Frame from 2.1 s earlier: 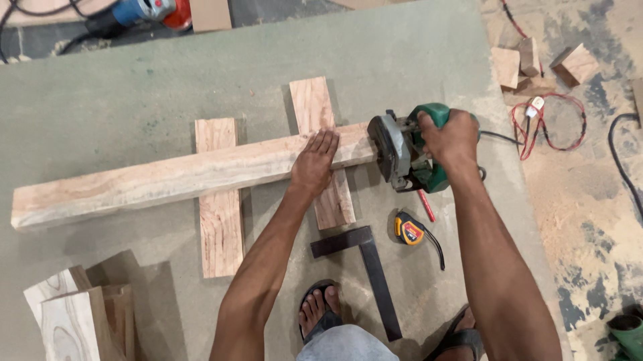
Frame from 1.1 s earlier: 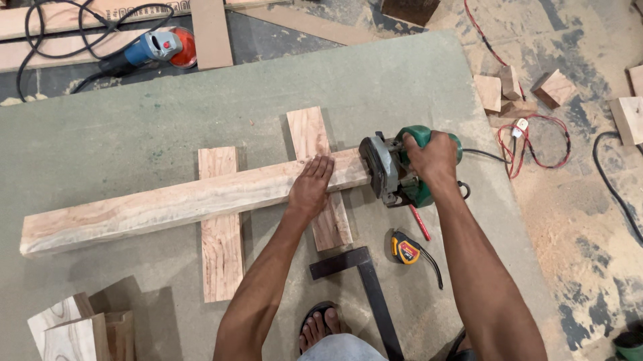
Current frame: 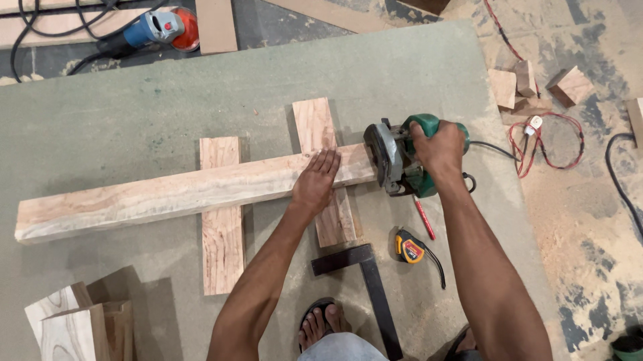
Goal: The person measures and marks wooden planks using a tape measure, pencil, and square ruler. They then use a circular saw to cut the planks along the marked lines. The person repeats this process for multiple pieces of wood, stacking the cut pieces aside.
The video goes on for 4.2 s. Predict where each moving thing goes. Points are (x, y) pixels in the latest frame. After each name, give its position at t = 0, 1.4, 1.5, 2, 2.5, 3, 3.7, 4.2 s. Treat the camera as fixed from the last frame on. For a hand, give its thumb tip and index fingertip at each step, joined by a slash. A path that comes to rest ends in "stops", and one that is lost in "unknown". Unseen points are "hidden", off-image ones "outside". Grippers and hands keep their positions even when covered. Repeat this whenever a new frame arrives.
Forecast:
green circular saw: (407, 155) (446, 107) (449, 100) (441, 118) stops
long wooden plank: (196, 191) (215, 167) (215, 167) (215, 167) (215, 167) (216, 170) (128, 149) (141, 108)
small wood offcut: hidden (356, 128) (359, 131) (334, 117) (485, 183) hidden hidden hidden
left hand: (331, 190)/(337, 153) (366, 128)/(348, 131) (367, 121)/(354, 122) (337, 115)/(337, 111) (374, 190)/(372, 180) (322, 191)/(320, 173) (169, 135)/(134, 121) outside
right hand: (413, 124)/(427, 139) (465, 52)/(470, 70) (476, 48)/(484, 57) (541, 89)/(531, 98) (505, 174)/(487, 169) (400, 173)/(397, 166) (403, 191)/(390, 159) (392, 143)/(369, 133)

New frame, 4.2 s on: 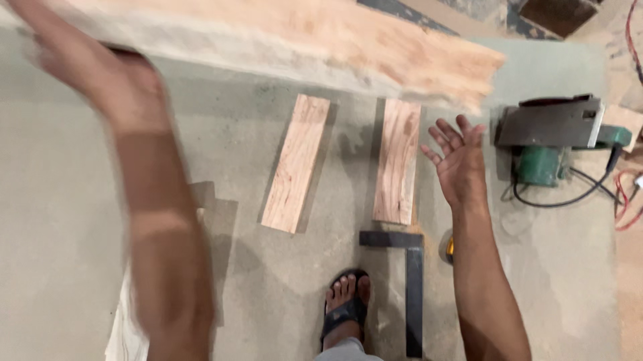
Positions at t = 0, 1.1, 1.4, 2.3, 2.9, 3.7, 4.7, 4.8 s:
long wooden plank: (256, 42) (338, 146) stops
red pencil: hidden (494, 200) (511, 204) (391, 154) (357, 138) (372, 133) (392, 127) (386, 125)
yellow tape measure: (449, 249) (449, 249) (449, 249) (405, 171) (381, 155) (383, 160) (407, 162) (403, 163)
left hand: (30, 12)/outside (397, 175)/(397, 137) (441, 206)/(450, 200) (336, 162)/(336, 155) (235, 133)/(241, 143) (255, 135)/(254, 146) (340, 164)/(331, 140) (341, 165)/(333, 140)
right hand: (481, 131)/(456, 118) (495, 199)/(500, 201) (497, 216)/(505, 210) (387, 162)/(394, 154) (351, 147)/(372, 147) (363, 145)/(385, 137) (396, 141)/(403, 126) (393, 138)/(396, 120)

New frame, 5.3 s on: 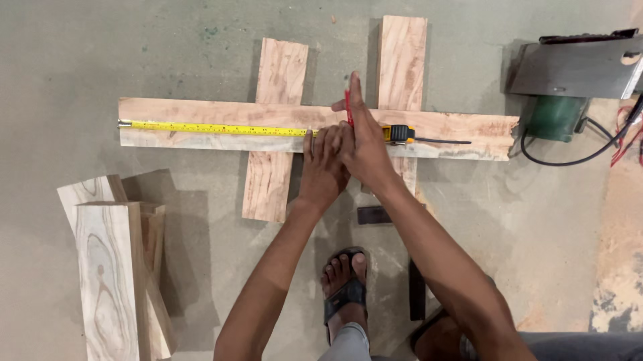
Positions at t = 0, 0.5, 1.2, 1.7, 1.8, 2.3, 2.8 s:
red pencil: (349, 106) (352, 129) (362, 121) (354, 123) stops
yellow tape measure: (398, 134) (411, 132) (414, 134) (405, 132) stops
left hand: (348, 162)/(343, 128) (310, 153)/(307, 125) (316, 159)/(300, 125) stops
right hand: (344, 123)/(351, 79) (356, 140)/(349, 118) (350, 121)/(350, 117) (336, 124)/(335, 124) stops

